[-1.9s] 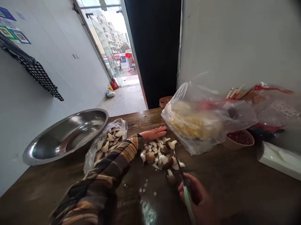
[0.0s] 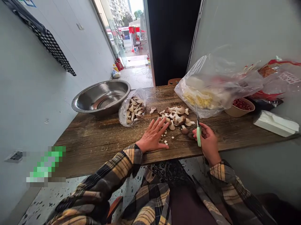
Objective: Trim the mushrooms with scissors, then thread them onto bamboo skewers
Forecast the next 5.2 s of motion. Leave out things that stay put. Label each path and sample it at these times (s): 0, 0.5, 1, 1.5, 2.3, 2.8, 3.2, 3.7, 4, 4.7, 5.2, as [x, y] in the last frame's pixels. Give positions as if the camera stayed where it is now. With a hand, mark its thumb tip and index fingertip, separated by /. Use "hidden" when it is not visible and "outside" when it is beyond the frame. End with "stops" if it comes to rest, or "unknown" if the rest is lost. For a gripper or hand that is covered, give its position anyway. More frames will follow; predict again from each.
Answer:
green-handled scissors: [198, 126] [198, 126] [198, 126] [185, 118] [162, 108] [159, 111] [157, 113] [158, 114] [159, 113] stops
small brown-capped mushroom: hidden hidden [160, 120] [149, 114] [155, 113] [155, 114] [155, 117] [155, 119] [155, 119] [155, 121] [153, 117]
left hand: [169, 148]/[170, 123] [156, 117]/[156, 118] [159, 124]/[160, 123] [151, 118]/[149, 116] [156, 117]/[154, 115] [157, 116]/[155, 117] [155, 120]/[155, 122] [155, 121]/[156, 123] [155, 121]/[157, 122] [156, 119]/[156, 122] [155, 117]/[156, 117]
right hand: [195, 132]/[199, 125] [194, 131]/[199, 124] [194, 131]/[198, 125] [178, 126]/[184, 115] [156, 116]/[160, 107] unknown

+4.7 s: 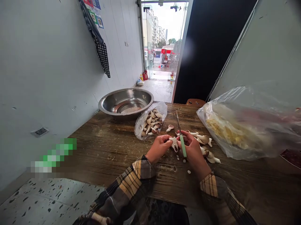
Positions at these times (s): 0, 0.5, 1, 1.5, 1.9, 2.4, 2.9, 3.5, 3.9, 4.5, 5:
green-handled scissors: [181, 134] [180, 133] [193, 130] [199, 127] [197, 128] [184, 132] [178, 135] [186, 134] [185, 133] [197, 128] [192, 130]
small brown-capped mushroom: [174, 143] [173, 138] [152, 115] hidden hidden hidden hidden hidden hidden hidden hidden
small brown-capped mushroom: hidden hidden hidden [179, 145] [181, 153] [175, 134] [175, 139] [173, 137] [171, 135] [173, 128] [173, 128]
left hand: [175, 141]/[175, 145] [176, 139]/[176, 139] [154, 115]/[154, 110] [182, 156]/[178, 154] [184, 159]/[182, 154] [178, 136]/[174, 134] [177, 141]/[175, 141] [175, 138]/[174, 136] [172, 135]/[171, 134] [173, 138]/[174, 134] [177, 138]/[177, 139]
right hand: [176, 142]/[178, 132] [176, 141]/[180, 131] [188, 133]/[193, 127] [193, 132]/[199, 126] [191, 132]/[196, 126] [180, 138]/[184, 128] [177, 143]/[179, 133] [179, 140]/[182, 132] [181, 138]/[185, 130] [192, 132]/[196, 127] [187, 134]/[192, 128]

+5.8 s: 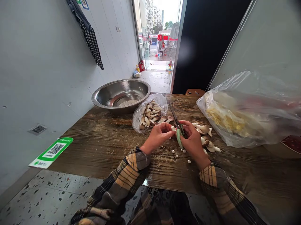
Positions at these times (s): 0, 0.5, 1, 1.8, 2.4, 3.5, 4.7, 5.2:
green-handled scissors: [178, 126] [177, 127] [178, 127] [179, 126] [179, 125] [191, 119] [187, 122] [187, 122]
small brown-capped mushroom: [174, 129] [173, 129] [173, 130] [174, 129] [171, 129] [170, 120] [163, 121] [163, 121]
small brown-capped mushroom: hidden hidden hidden hidden hidden hidden [174, 142] [178, 134]
left hand: [178, 132]/[174, 131] [176, 133]/[173, 132] [176, 135]/[173, 133] [178, 133]/[174, 133] [175, 129]/[174, 129] [167, 121]/[167, 121] [173, 132]/[172, 134] [178, 136]/[175, 138]
right hand: [175, 133]/[178, 123] [174, 133]/[179, 124] [174, 134]/[178, 124] [174, 132]/[179, 124] [176, 131]/[180, 123] [186, 124]/[191, 118] [181, 128]/[185, 119] [182, 127]/[186, 119]

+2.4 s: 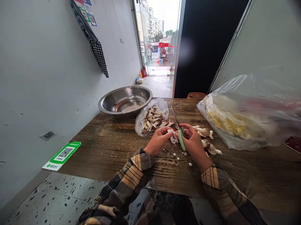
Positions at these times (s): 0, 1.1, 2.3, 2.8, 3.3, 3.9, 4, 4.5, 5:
green-handled scissors: [179, 128] [191, 122] [186, 125] [186, 125] [180, 128] [176, 131] stops
small brown-capped mushroom: [171, 133] [171, 123] [164, 124] [164, 124] hidden hidden hidden hidden hidden
small brown-capped mushroom: hidden hidden [175, 144] [178, 137] [174, 131] [173, 132] [172, 133] [173, 131] [173, 134]
left hand: [175, 132]/[175, 133] [168, 124]/[168, 124] [174, 135]/[173, 137] [179, 139]/[176, 141] [176, 132]/[175, 133] [175, 136]/[173, 135] [174, 137]/[173, 136] [175, 135]/[174, 135] [176, 138]/[175, 137]
right hand: [176, 134]/[180, 126] [186, 127]/[191, 121] [181, 131]/[185, 122] [182, 130]/[185, 122] [176, 135]/[179, 124] [176, 136]/[177, 127] [175, 137]/[177, 127] [176, 136]/[180, 126] [176, 136]/[179, 127]

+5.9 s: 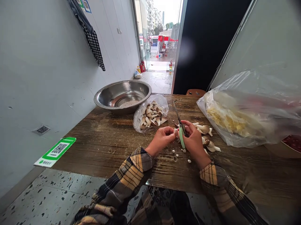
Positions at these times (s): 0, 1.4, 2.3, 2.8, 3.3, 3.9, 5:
green-handled scissors: [181, 126] [203, 118] [197, 118] [202, 116] [195, 118] [178, 126] [178, 127]
small brown-capped mushroom: [176, 132] [174, 134] [161, 117] hidden hidden hidden hidden
small brown-capped mushroom: hidden hidden hidden [183, 129] [176, 130] stops
left hand: [179, 134]/[176, 137] [172, 127]/[170, 128] [161, 114]/[160, 114] [180, 136]/[184, 137] [178, 132]/[178, 132] [177, 128]/[174, 130] [176, 131]/[174, 130]
right hand: [176, 132]/[180, 122] [194, 122]/[201, 119] [190, 123]/[197, 116] [195, 121]/[201, 115] [189, 123]/[195, 116] [174, 133]/[178, 122] [175, 133]/[177, 123]

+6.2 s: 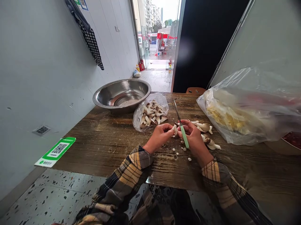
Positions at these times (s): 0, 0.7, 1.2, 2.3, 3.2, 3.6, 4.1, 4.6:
green-handled scissors: [181, 125] [180, 125] [190, 119] [206, 114] [185, 123] [184, 131] [195, 158] [198, 178]
small brown-capped mushroom: [175, 130] [174, 130] [163, 118] hidden hidden hidden hidden hidden
small brown-capped mushroom: hidden hidden hidden [180, 122] [180, 127] [171, 122] [182, 141] [186, 161]
left hand: [178, 130]/[176, 134] [177, 128]/[177, 130] [163, 115]/[161, 117] [177, 121]/[176, 122] [181, 130]/[181, 130] [172, 122]/[173, 121] [185, 141]/[184, 144] [188, 162]/[187, 166]
right hand: [176, 132]/[179, 122] [175, 132]/[179, 122] [184, 124]/[190, 116] [199, 117]/[203, 112] [180, 129]/[183, 118] [179, 139]/[180, 125] [191, 167]/[191, 150] [194, 188]/[192, 165]

